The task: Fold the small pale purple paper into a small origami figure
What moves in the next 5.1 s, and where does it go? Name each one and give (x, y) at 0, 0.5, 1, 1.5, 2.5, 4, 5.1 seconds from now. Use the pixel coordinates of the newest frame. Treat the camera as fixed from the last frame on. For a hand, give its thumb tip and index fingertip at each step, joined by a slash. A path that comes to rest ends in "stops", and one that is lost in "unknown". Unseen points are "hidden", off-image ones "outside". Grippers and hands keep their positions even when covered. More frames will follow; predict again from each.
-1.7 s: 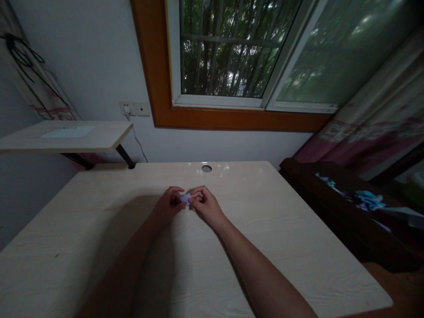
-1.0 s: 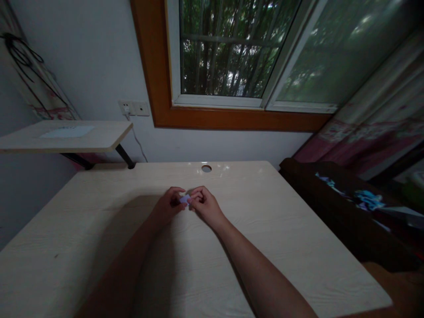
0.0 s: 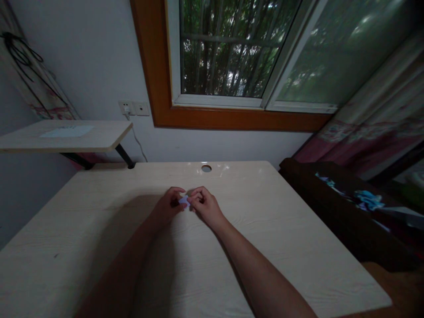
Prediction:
left hand: (186, 205)/(184, 194) (186, 205)/(183, 193) (185, 205)/(183, 193) (185, 205)/(183, 193) (184, 201)/(181, 189) (181, 197)/(178, 188) (181, 197)/(180, 191)

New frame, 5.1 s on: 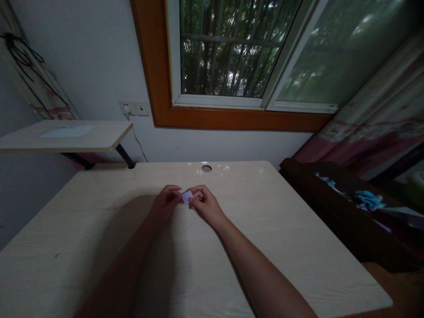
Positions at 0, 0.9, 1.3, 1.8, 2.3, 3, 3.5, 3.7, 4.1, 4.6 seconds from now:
left hand: (181, 197)/(180, 191) (183, 201)/(181, 198) (184, 201)/(183, 201) (183, 198)/(183, 200) (185, 202)/(185, 204) (184, 202)/(186, 206) (186, 202)/(186, 205) (185, 201)/(185, 205) (183, 199)/(183, 203) (182, 197)/(182, 201)
right hand: (190, 199)/(192, 193) (191, 198)/(194, 192) (192, 196)/(194, 191) (190, 200)/(190, 197) (189, 200)/(189, 201) (189, 201)/(189, 202) (188, 201)/(189, 202) (188, 201)/(189, 202) (189, 200)/(189, 197) (189, 201)/(189, 194)

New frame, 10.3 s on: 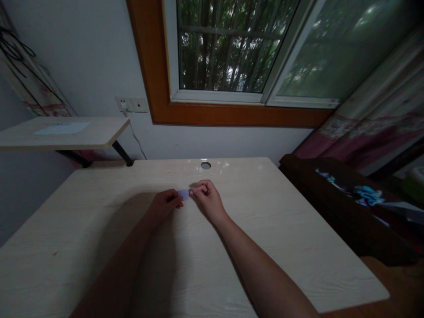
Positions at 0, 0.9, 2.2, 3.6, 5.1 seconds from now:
right hand: (194, 190)/(198, 186) (191, 195)/(194, 188) (189, 197)/(192, 190) (190, 198)/(194, 188) (188, 201)/(193, 188)

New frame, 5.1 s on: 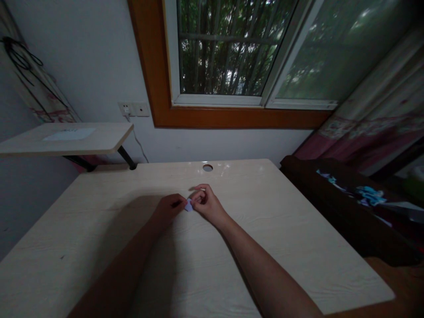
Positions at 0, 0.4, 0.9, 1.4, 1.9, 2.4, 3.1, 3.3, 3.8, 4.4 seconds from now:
small pale purple folded paper: (189, 205) (186, 202) (187, 205) (188, 198) stops
left hand: (187, 203)/(186, 207) (182, 200)/(183, 204) (184, 202)/(185, 208) (181, 196)/(183, 197) (186, 203)/(183, 191) (185, 202)/(187, 194) (185, 199)/(183, 202) (185, 200)/(184, 202) (182, 197)/(184, 197) (183, 200)/(187, 200)
right hand: (192, 203)/(196, 190) (193, 201)/(198, 190) (190, 204)/(190, 206) (192, 200)/(193, 203) (193, 198)/(194, 201) (192, 199)/(192, 202) (190, 203)/(192, 194) (189, 205)/(190, 198) (191, 202)/(189, 203) (192, 200)/(191, 202)

